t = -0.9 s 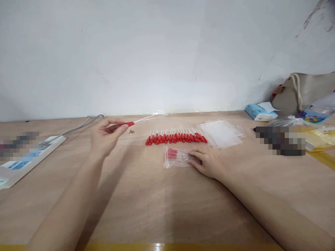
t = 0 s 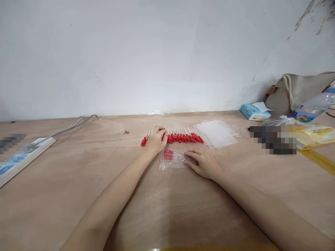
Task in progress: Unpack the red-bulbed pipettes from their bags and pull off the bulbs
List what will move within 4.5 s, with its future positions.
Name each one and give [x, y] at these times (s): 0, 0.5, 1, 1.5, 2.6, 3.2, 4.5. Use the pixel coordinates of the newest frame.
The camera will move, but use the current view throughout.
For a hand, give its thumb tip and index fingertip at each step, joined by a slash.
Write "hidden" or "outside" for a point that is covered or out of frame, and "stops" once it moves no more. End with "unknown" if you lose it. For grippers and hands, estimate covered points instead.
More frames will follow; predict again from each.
pair of red-bulbed pipettes: [173, 158] [173, 158] [173, 158] [171, 160] [112, 130] [140, 139] [143, 139]
red-bulbed pipette: [174, 153] [174, 153] [174, 153] [174, 153] [174, 153] [174, 153] [170, 160]
left hand: [165, 134]/[168, 133] [171, 134]/[177, 133] [161, 146]/[161, 147] [167, 163]/[166, 157] [108, 130]/[105, 126] [139, 144]/[138, 139] [165, 162]/[164, 160]

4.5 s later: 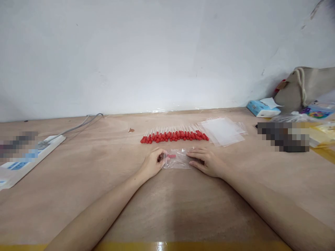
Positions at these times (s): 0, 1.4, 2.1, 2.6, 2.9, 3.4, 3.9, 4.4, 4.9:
clear zip bag: [178, 159] [177, 159] [179, 161] [201, 129] [222, 129] [224, 131] stops
red-bulbed pipette: [176, 156] [145, 137] hidden hidden hidden hidden hidden hidden hidden
red rubber bulb: hidden hidden hidden hidden hidden hidden hidden [162, 132] [170, 158]
clear pipette tube: hidden hidden hidden hidden hidden hidden hidden [171, 126] [179, 157]
left hand: [170, 159]/[169, 157] [146, 143]/[146, 137] [170, 173]/[176, 159] [166, 164]/[169, 150] [168, 167]/[171, 154] [163, 165]/[167, 155] [162, 140]/[161, 134] [160, 136]/[160, 133] [164, 159]/[169, 156]
right hand: [191, 163]/[185, 155] [192, 161]/[186, 156] [191, 168]/[184, 155] [214, 139]/[211, 136] [226, 132]/[228, 132] [196, 170]/[188, 157] [195, 170]/[188, 156] [195, 170]/[189, 154] [180, 159]/[176, 156]

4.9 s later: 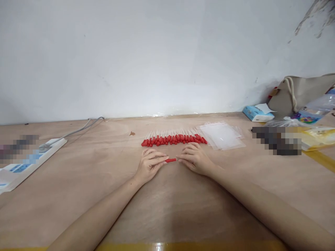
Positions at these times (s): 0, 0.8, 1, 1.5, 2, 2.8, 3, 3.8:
red rubber bulb: [171, 160] [171, 165] [171, 166] [159, 157] [149, 151] [151, 152] hidden hidden
clear pipette tube: [179, 160] [176, 165] [176, 165] [182, 153] [177, 149] [174, 156] stops
red rubber bulb: hidden hidden hidden hidden hidden hidden [148, 144] [157, 140]
left hand: [165, 162]/[169, 158] [171, 165]/[167, 167] [171, 165]/[167, 168] [159, 157]/[162, 155] [150, 156]/[149, 152] [151, 155]/[149, 149] [153, 149]/[151, 144] [157, 146]/[159, 143]
right hand: [180, 162]/[176, 158] [178, 166]/[175, 165] [178, 167]/[175, 166] [187, 156]/[181, 151] [180, 151]/[178, 152] [169, 163]/[172, 153] [175, 161]/[177, 151] [185, 157]/[184, 143]

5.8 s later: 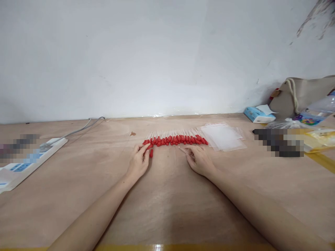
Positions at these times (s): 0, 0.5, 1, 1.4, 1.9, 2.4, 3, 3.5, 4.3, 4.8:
clear pipette tube: [182, 149] [178, 151] [177, 156] [178, 155] [178, 155] hidden hidden hidden hidden hidden
red rubber bulb: hidden hidden hidden hidden [163, 140] [171, 159] [173, 162] [173, 165] [164, 160] [141, 150]
clear pipette tube: hidden hidden hidden hidden hidden [179, 160] [178, 162] [178, 164] [181, 159] [184, 149]
left hand: [149, 151]/[151, 145] [153, 154]/[149, 151] [152, 153]/[148, 150] [166, 146]/[163, 140] [168, 138]/[166, 139] [167, 160]/[167, 159] [173, 163]/[174, 161] [172, 166]/[171, 166] [163, 162]/[165, 162] [147, 150]/[142, 146]
right hand: [189, 154]/[184, 150] [179, 154]/[179, 153] [173, 161]/[177, 154] [179, 162]/[181, 152] [183, 162]/[183, 151] [182, 161]/[177, 154] [183, 162]/[176, 160] [186, 163]/[178, 163] [189, 161]/[181, 160] [189, 152]/[185, 150]

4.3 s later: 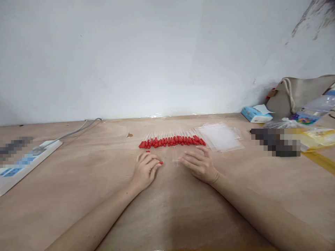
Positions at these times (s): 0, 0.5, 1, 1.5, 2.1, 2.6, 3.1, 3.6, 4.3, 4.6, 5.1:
red rubber bulb: [161, 162] [138, 152] [140, 155] [141, 155] hidden hidden hidden [142, 155] stops
clear pipette tube: [178, 160] [182, 151] [170, 152] [171, 151] [172, 155] hidden hidden hidden hidden hidden hidden
red rubber bulb: hidden hidden hidden hidden hidden [154, 141] [161, 154] [167, 163] [170, 167] [169, 167] [138, 149]
clear pipette tube: hidden hidden hidden hidden hidden hidden [172, 153] [175, 164] [176, 168] [176, 167] [180, 151]
left hand: [160, 164]/[162, 164] [144, 151]/[139, 148] [147, 154]/[142, 153] [148, 155]/[143, 154] [146, 154]/[142, 152] [160, 140]/[155, 141] [156, 155]/[157, 155] [167, 166]/[168, 160] [169, 168]/[170, 168] [168, 167]/[170, 168] [141, 150]/[142, 146]
right hand: [186, 162]/[178, 161] [186, 153]/[183, 151] [168, 154]/[176, 151] [170, 154]/[175, 151] [173, 150]/[175, 148] [184, 157]/[183, 156] [182, 156]/[188, 138] [177, 165]/[174, 163] [178, 168]/[174, 166] [179, 168]/[173, 167] [186, 158]/[180, 151]

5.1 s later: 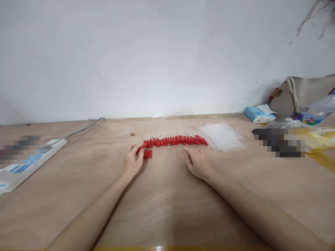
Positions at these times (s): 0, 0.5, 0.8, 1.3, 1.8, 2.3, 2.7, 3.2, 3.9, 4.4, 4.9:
red rubber bulb: [140, 148] [142, 152] [144, 153] hidden hidden hidden [144, 155] [144, 155] [144, 155] hidden hidden
clear pipette tube: [182, 151] [178, 152] [174, 157] hidden hidden hidden hidden hidden hidden hidden hidden
red rubber bulb: hidden hidden hidden hidden [148, 142] [170, 160] [171, 161] [172, 165] [138, 146] [144, 154] [145, 156]
clear pipette tube: hidden hidden hidden hidden [152, 136] [178, 160] [177, 162] [178, 166] [183, 149] [179, 150] [176, 156]
left hand: [143, 149]/[144, 145] [147, 153]/[144, 151] [149, 153]/[145, 151] [154, 144]/[148, 143] [153, 137]/[150, 141] [167, 160]/[167, 160] [173, 167]/[175, 157] [169, 165]/[170, 165] [139, 149]/[138, 145] [151, 154]/[150, 151] [152, 154]/[150, 149]
right hand: [188, 157]/[182, 150] [182, 154]/[178, 153] [175, 157]/[176, 155] [171, 158]/[175, 154] [185, 156]/[186, 155] [179, 166]/[175, 155] [180, 163]/[176, 161] [183, 165]/[179, 165] [190, 153]/[185, 153] [181, 153]/[180, 152] [176, 157]/[177, 155]

